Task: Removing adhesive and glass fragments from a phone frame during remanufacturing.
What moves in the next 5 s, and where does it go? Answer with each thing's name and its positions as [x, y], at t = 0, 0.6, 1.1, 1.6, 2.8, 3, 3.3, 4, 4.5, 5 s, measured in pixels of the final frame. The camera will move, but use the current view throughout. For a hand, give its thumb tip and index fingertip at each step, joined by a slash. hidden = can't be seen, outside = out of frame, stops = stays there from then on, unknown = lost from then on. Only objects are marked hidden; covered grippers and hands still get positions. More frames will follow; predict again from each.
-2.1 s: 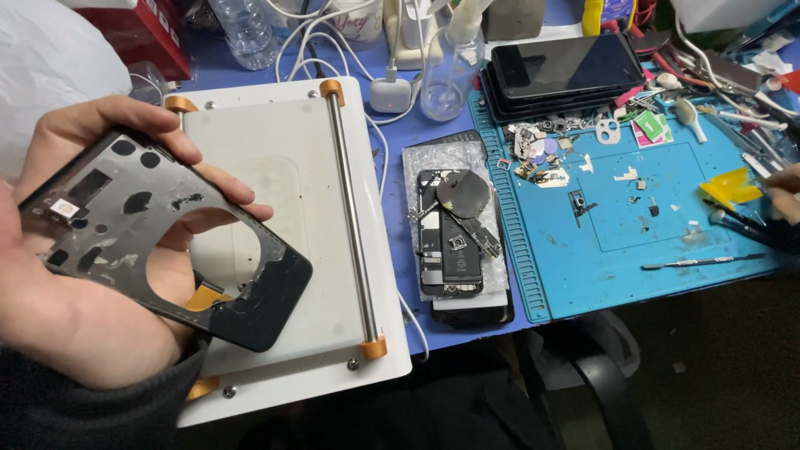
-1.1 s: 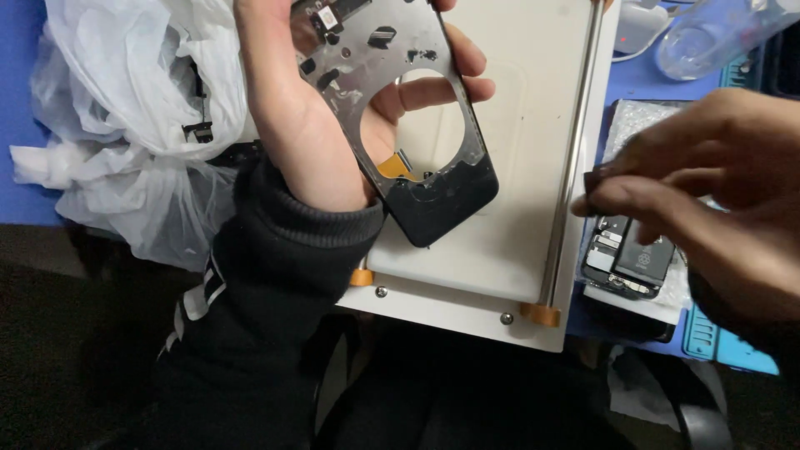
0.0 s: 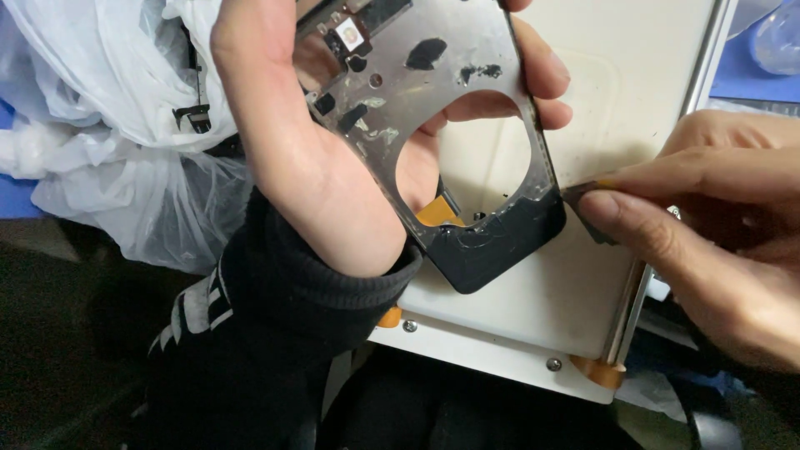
phone frame with cracked black back glass: [440, 131] [454, 135] [464, 129] [455, 122] [435, 122] [432, 120] [435, 121] [438, 116] [447, 117] [439, 114]
razor blade with yellow tape: [590, 210] [589, 208] [592, 194] [593, 185] [568, 159] [575, 161] [578, 159] [567, 153] [574, 164] [586, 183]
left hand: [297, 78]/[356, 86] [309, 81]/[367, 89] [312, 83]/[369, 93] outside/[429, 34] outside/[466, 37] outside/[460, 36] outside/[447, 49] outside/[456, 59] outside/[470, 32] outside/[451, 51]
right hand: [601, 210]/[598, 203] [597, 212]/[598, 207] [591, 190]/[598, 196] [587, 174]/[592, 171] [574, 164]/[575, 155] [577, 161]/[581, 155] [577, 171]/[580, 161] [573, 170]/[573, 158] [575, 163]/[580, 164] [584, 180]/[591, 175]

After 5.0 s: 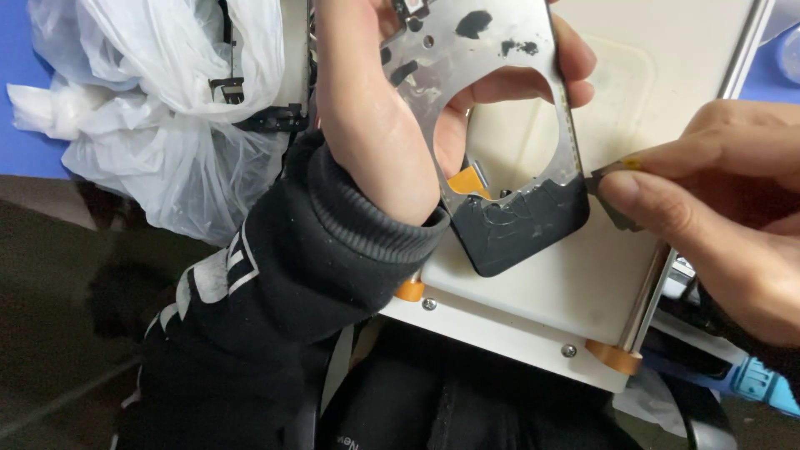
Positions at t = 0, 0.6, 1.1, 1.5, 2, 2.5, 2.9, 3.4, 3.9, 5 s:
phone frame with cracked black back glass: [485, 110] [480, 114] [480, 114] [473, 115] [477, 117] [470, 117] [473, 118] [475, 126] [474, 124] [444, 106]
razor blade with yellow tape: [612, 191] [606, 202] [603, 182] [600, 173] [596, 169] [594, 173] [593, 172] [591, 172] [587, 178] [584, 179]
left hand: outside/[502, 50] outside/[505, 46] outside/[501, 38] outside/[513, 30] outside/[500, 34] outside/[488, 33] outside/[495, 36] outside/[497, 45] outside/[502, 37] outside/[479, 26]
right hand: [612, 187]/[617, 184] [605, 198]/[615, 197] [601, 171]/[606, 170] [599, 181]/[597, 173] [594, 179]/[594, 170] [594, 175]/[591, 170] [598, 179]/[595, 170] [594, 183]/[590, 172] [587, 188]/[591, 187] [593, 180]/[592, 158]

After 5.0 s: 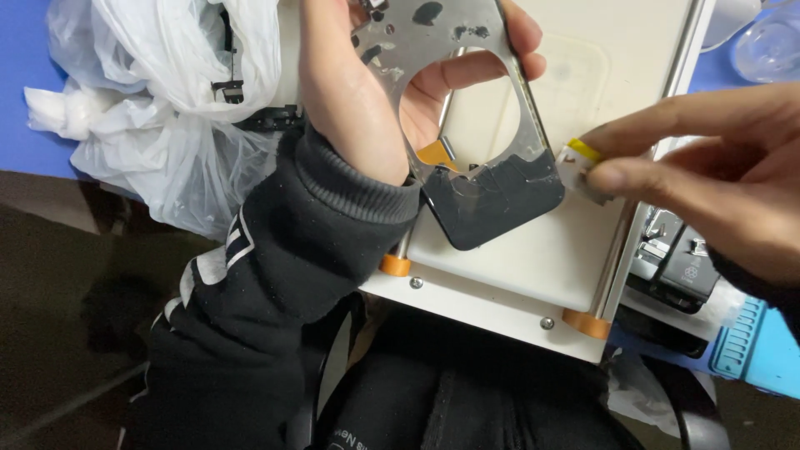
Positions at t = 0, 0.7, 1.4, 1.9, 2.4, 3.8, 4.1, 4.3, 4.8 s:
phone frame with cracked black back glass: [450, 90] [448, 74] [450, 62] [460, 56] [461, 53] [546, 133] [541, 133] [532, 125] [511, 121]
razor blade with yellow tape: [581, 170] [583, 179] [610, 148] [622, 127] [623, 124] [673, 102] [666, 96] [653, 78] [676, 80]
left hand: outside/[485, 14] outside/[482, 2] outside/[465, 5] outside/[458, 8] outside/[458, 2] [528, 109]/[554, 75] [535, 89]/[547, 84] [492, 75]/[529, 64] unknown
right hand: [590, 170]/[589, 150] [580, 182]/[588, 188] [608, 140]/[609, 152] [620, 126]/[633, 127] [619, 121]/[647, 127] [638, 130]/[636, 99] [629, 129]/[626, 100] [632, 112]/[633, 85] [643, 128]/[657, 93]

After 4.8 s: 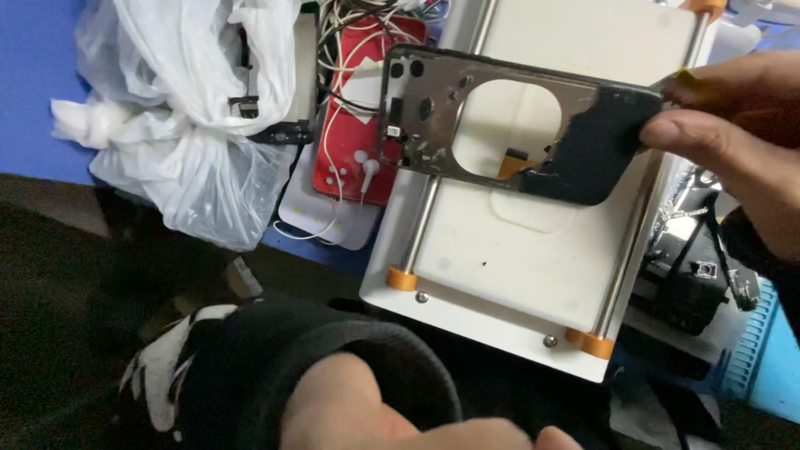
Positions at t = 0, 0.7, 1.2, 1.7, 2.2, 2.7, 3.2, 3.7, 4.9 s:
phone frame with cracked black back glass: [510, 125] [566, 40] [511, 40] [516, 30] [483, 35] [493, 31] [509, 44] [524, 56] [525, 92]
razor blade with yellow tape: [678, 87] [765, 68] [632, 162] [617, 174] [642, 160] [643, 140] [668, 123] [660, 128] [659, 144]
right hand: [645, 135]/[657, 99] [730, 107]/[716, 90] [663, 170]/[623, 151] [626, 193]/[614, 192] [654, 164]/[643, 170] [646, 158]/[652, 165] [657, 142]/[648, 145] [685, 124]/[667, 124] [662, 162]/[661, 150]

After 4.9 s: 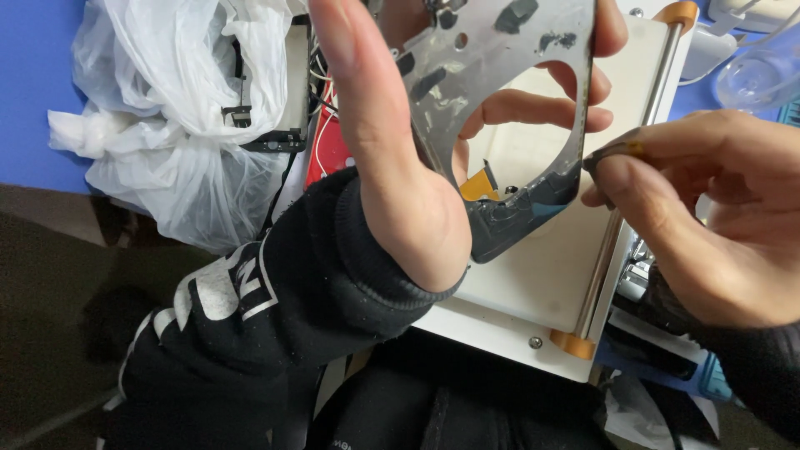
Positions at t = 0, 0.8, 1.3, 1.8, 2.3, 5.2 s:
phone frame with cracked black back glass: [506, 106] [511, 110] [487, 94] [486, 91] [483, 91] hidden
razor blade with yellow tape: [612, 153] [603, 153] [612, 146] [604, 162] [602, 140] [416, 93]
left hand: [336, 86]/[418, 97] [332, 6]/[547, 24] [324, 14]/[543, 31] [333, 6]/[529, 39] [344, 12]/[525, 50] unknown
right hand: [615, 169]/[616, 158] [609, 168]/[609, 163] [616, 161]/[610, 156] [619, 159]/[616, 149] [605, 157]/[606, 149] outside

